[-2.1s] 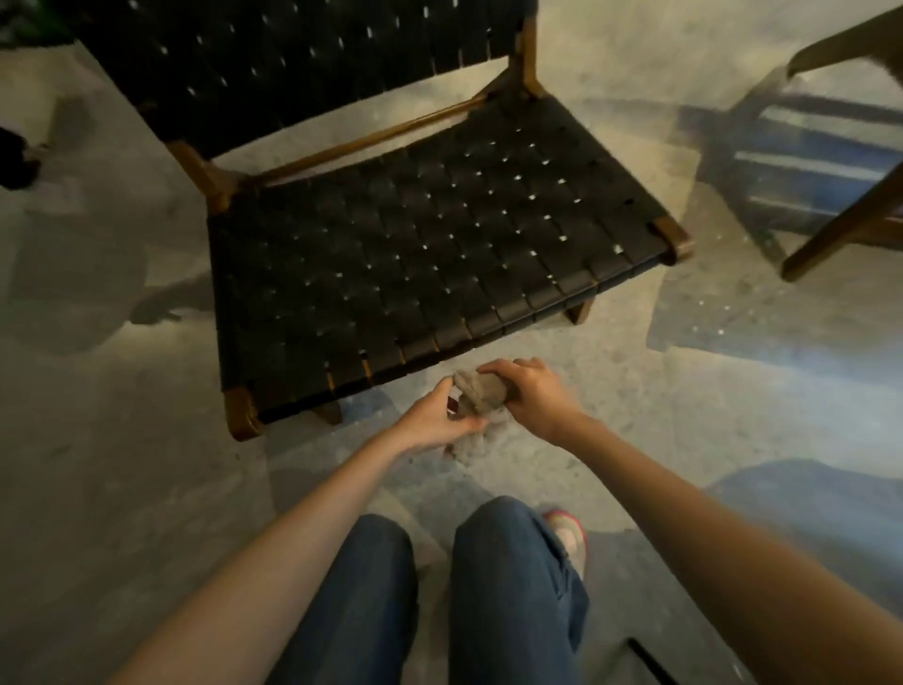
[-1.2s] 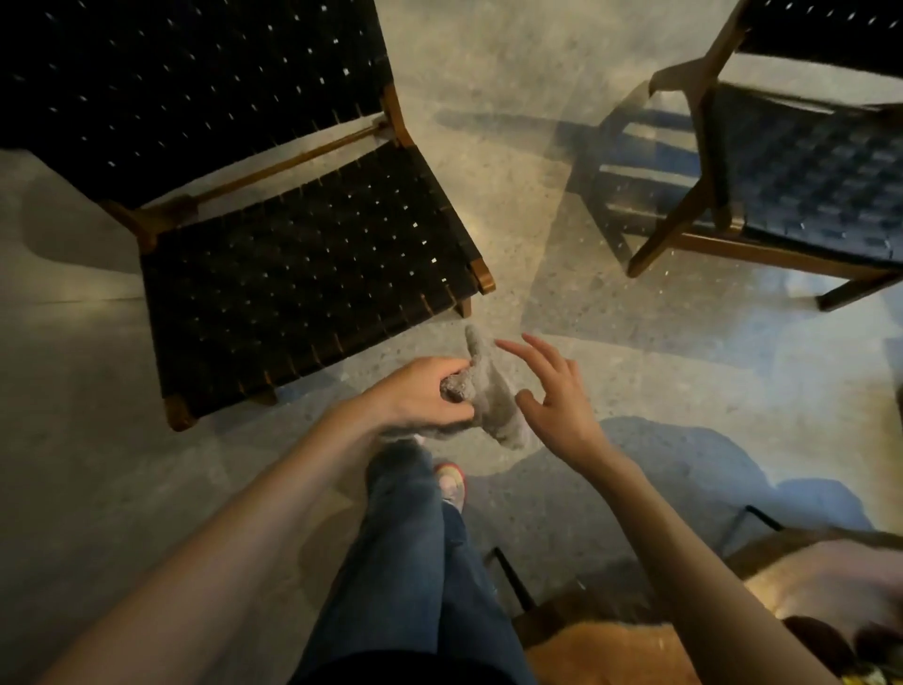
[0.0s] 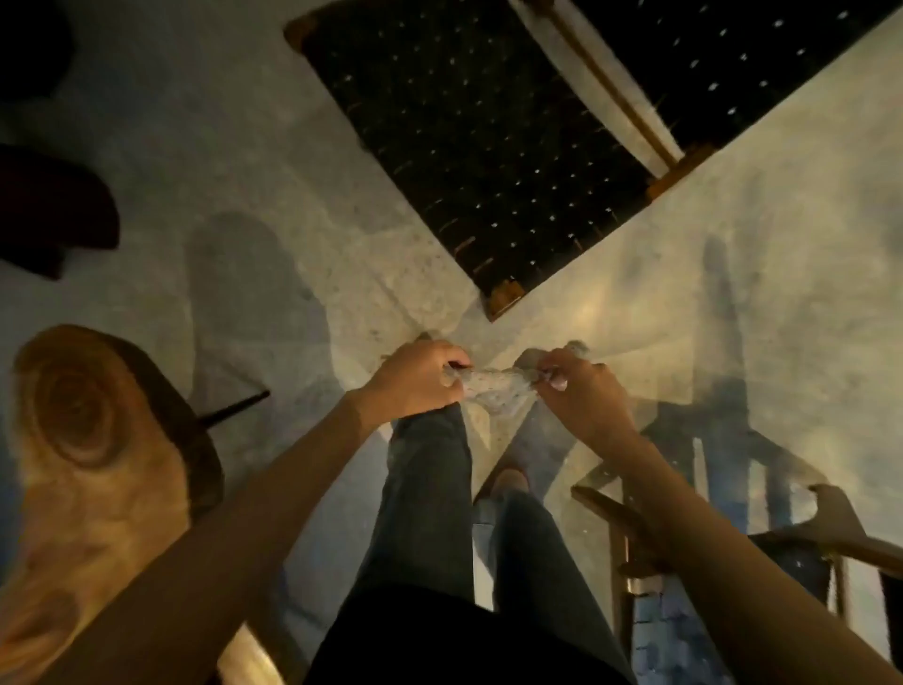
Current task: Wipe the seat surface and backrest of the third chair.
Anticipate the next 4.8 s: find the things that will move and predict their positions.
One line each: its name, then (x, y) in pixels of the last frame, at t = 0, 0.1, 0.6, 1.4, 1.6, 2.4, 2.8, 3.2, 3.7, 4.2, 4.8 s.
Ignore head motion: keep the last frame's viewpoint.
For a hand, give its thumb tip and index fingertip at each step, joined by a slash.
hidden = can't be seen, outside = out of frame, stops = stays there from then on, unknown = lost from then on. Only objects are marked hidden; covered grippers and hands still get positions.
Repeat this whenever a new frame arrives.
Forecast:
gray fluffy cleaning cloth: (499, 387) (489, 400) (482, 359) (526, 296) (534, 289) (502, 315) (510, 310) (501, 316) (493, 339) (483, 361) (447, 387)
left hand: (463, 386)/(469, 363) (454, 394)/(455, 378) (459, 355)/(459, 348) (514, 284)/(511, 276) (523, 280)/(518, 268) (495, 309)/(491, 299) (503, 307)/(503, 296) (495, 316)/(496, 312) (491, 327)/(488, 322) (475, 347)/(476, 338) (430, 386)/(410, 375)
right hand: (536, 376)/(533, 365) (526, 388)/(524, 376) (494, 358)/(504, 349) (550, 289)/(555, 288) (548, 288)/(567, 284) (511, 313)/(509, 299) (521, 300)/(523, 287) (510, 308)/(510, 295) (504, 325)/(505, 324) (493, 339)/(491, 335) (458, 363)/(466, 352)

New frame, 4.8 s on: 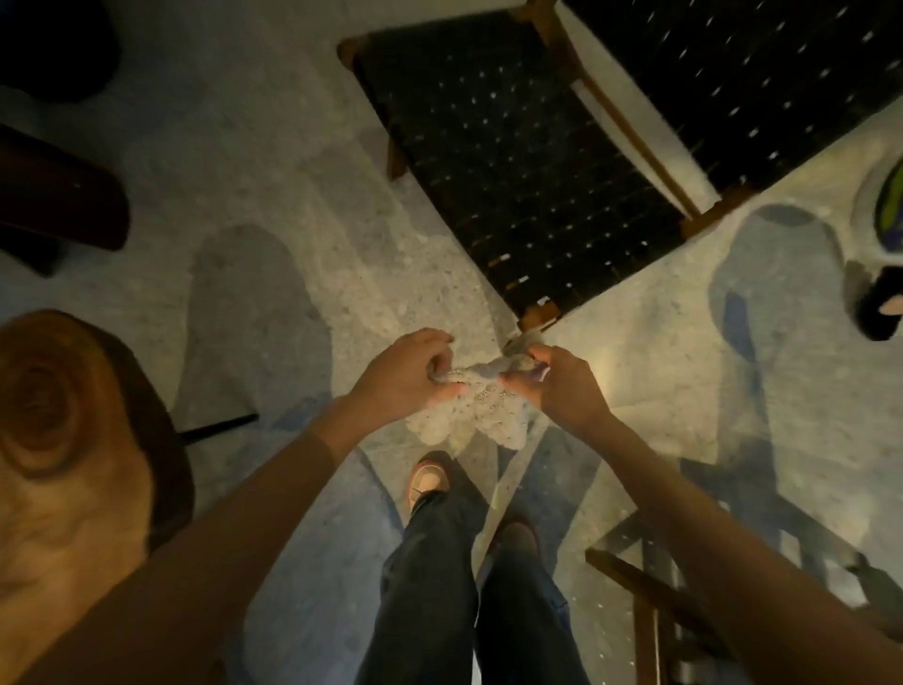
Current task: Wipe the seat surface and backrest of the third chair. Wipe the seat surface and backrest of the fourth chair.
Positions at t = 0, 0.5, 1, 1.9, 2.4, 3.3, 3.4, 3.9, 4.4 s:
gray fluffy cleaning cloth: (483, 398) (580, 421) outside outside outside outside outside outside outside
left hand: (465, 394)/(443, 380) (546, 376)/(541, 356) outside outside outside outside outside outside outside
right hand: (497, 372)/(506, 361) (631, 394)/(654, 415) outside outside outside outside outside outside outside

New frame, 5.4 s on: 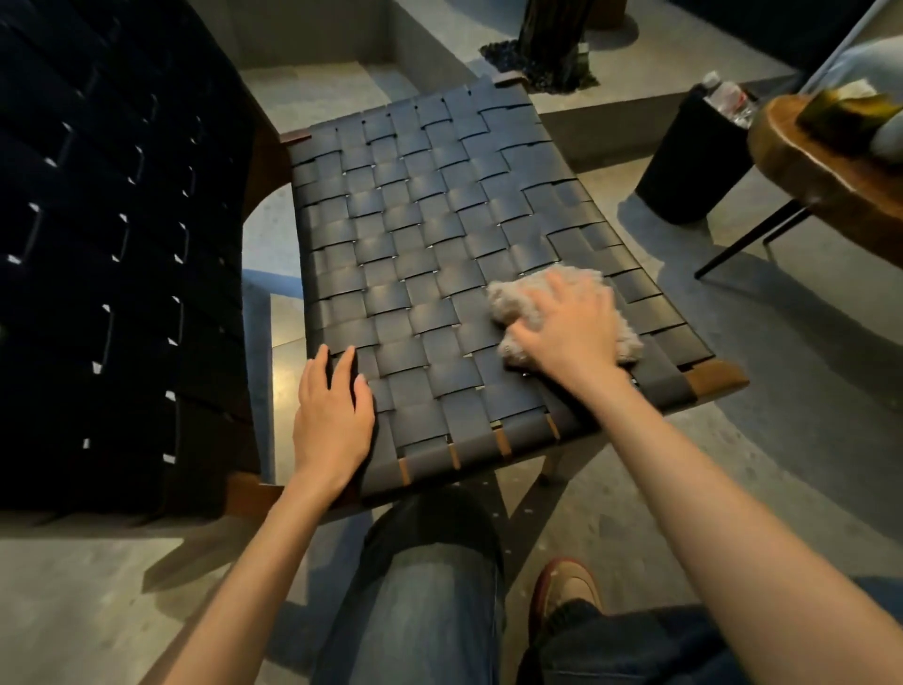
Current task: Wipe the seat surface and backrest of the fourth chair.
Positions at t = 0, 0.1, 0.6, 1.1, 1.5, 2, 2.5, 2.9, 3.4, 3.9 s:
gray fluffy cleaning cloth: (560, 318) (568, 315) (378, 354) (375, 379) (407, 424) (608, 358) (591, 364) (584, 284) (446, 298) (572, 255)
left hand: (359, 375)/(348, 344) (354, 380)/(336, 352) (358, 428)/(341, 395) (295, 492)/(306, 501) (311, 488)/(309, 496) (451, 385)/(441, 351) (438, 354)/(434, 319) (410, 327)/(405, 297) (374, 331)/(364, 297) (436, 293)/(431, 266)
right hand: (514, 321)/(526, 286) (525, 318)/(536, 283) (339, 370)/(324, 337) (328, 398)/(317, 361) (364, 450)/(356, 409) (561, 355)/(577, 326) (542, 359)/(552, 325) (540, 280)/(553, 249) (409, 304)/(412, 270) (533, 249)/(542, 218)

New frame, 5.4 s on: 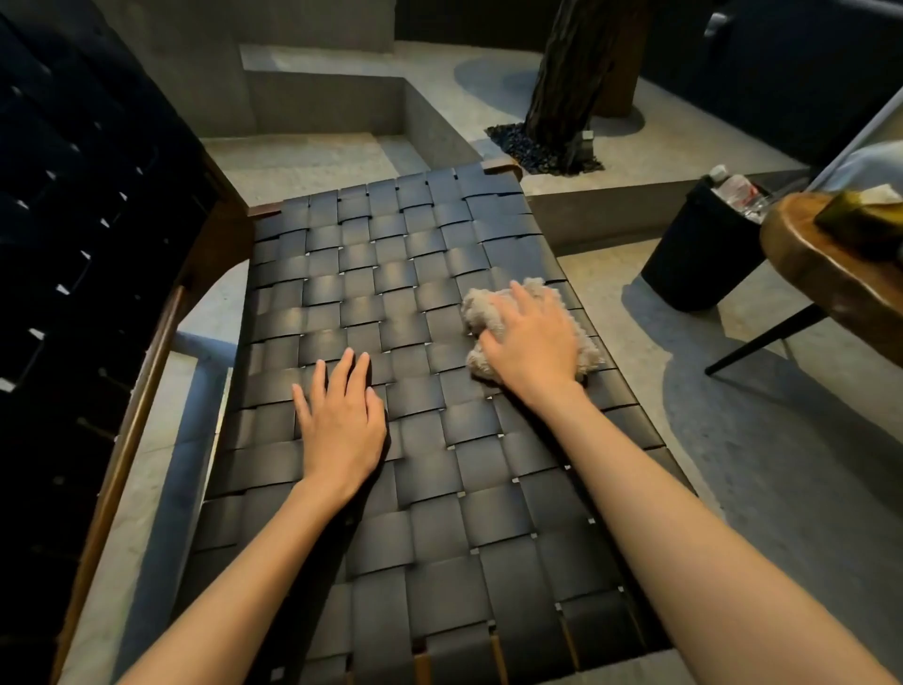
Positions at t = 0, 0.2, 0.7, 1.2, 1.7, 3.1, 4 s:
gray fluffy cleaning cloth: (528, 329) (557, 321) (495, 278) (488, 271) (499, 221) (345, 228) (353, 399)
left hand: (368, 387)/(361, 347) (371, 375)/(367, 338) (360, 335)/(352, 302) (355, 325)/(342, 292) (362, 280)/(345, 250) (289, 304)/(267, 277) (253, 410)/(245, 377)
right hand: (483, 328)/(496, 289) (515, 312)/(529, 279) (455, 273)/(464, 240) (449, 275)/(462, 242) (469, 213)/(482, 186) (310, 237)/(298, 211) (315, 430)/(281, 397)

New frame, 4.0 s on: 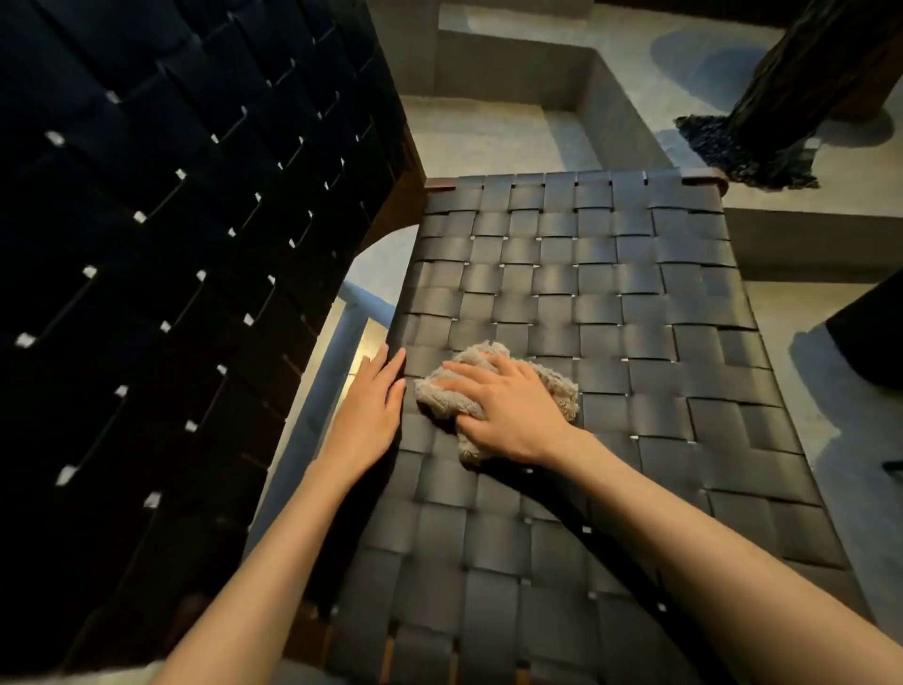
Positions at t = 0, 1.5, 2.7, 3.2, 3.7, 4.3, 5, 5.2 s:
gray fluffy cleaning cloth: (494, 397) (457, 300) (525, 350) (557, 512) (619, 594) outside outside outside
left hand: (402, 378)/(400, 344) (405, 353)/(396, 330) (444, 333)/(427, 300) (455, 413)/(449, 371) (503, 450)/(490, 399) (505, 473)/(498, 421) (597, 591)/(610, 524) (594, 591)/(610, 525)
right hand: (454, 415)/(430, 375) (422, 305)/(411, 273) (492, 345)/(473, 322) (516, 521)/(481, 487) (554, 566)/(538, 511) (729, 615)/(752, 582) outside/(760, 636) (736, 653)/(751, 595)

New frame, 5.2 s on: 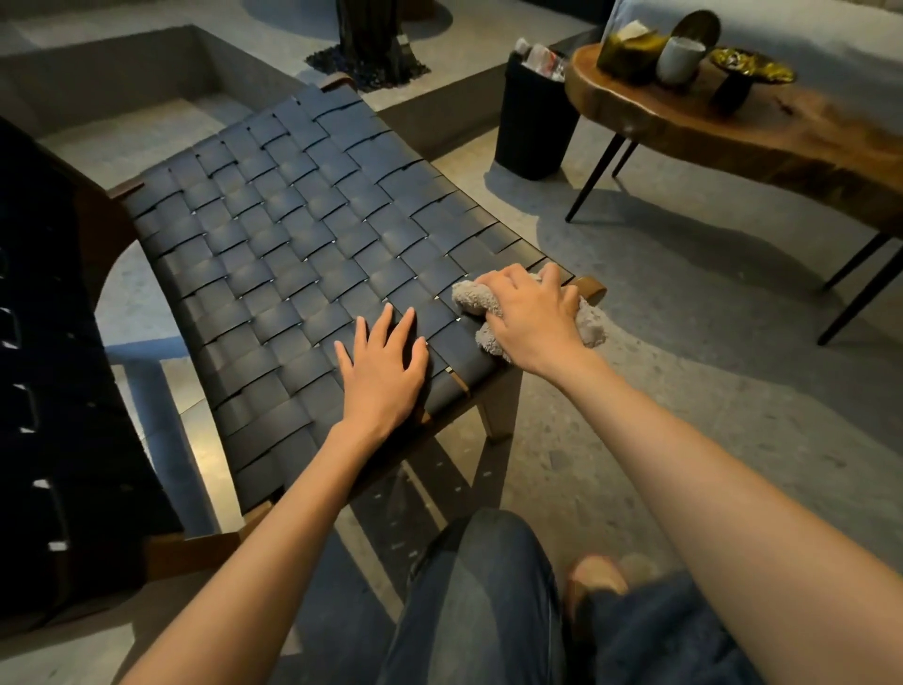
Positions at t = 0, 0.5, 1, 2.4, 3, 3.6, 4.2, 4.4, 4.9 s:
gray fluffy cleaning cloth: (526, 314) (515, 332) (496, 428) (503, 499) (525, 366) (476, 407) (373, 503) (423, 458) (408, 438)
left hand: (419, 337)/(408, 304) (437, 346)/(432, 316) (481, 422)/(470, 408) (514, 444)/(499, 437) (544, 332)/(516, 312) (474, 384)/(457, 379) (344, 492)/(331, 479) (397, 471)/(393, 449) (368, 495)/(393, 474)
right hand: (489, 301)/(481, 274) (486, 354)/(501, 301) (508, 424)/(503, 407) (525, 466)/(525, 451) (558, 279)/(602, 252) (514, 336)/(572, 319) (390, 465)/(454, 414) (458, 417)/(483, 378) (411, 446)/(404, 399)

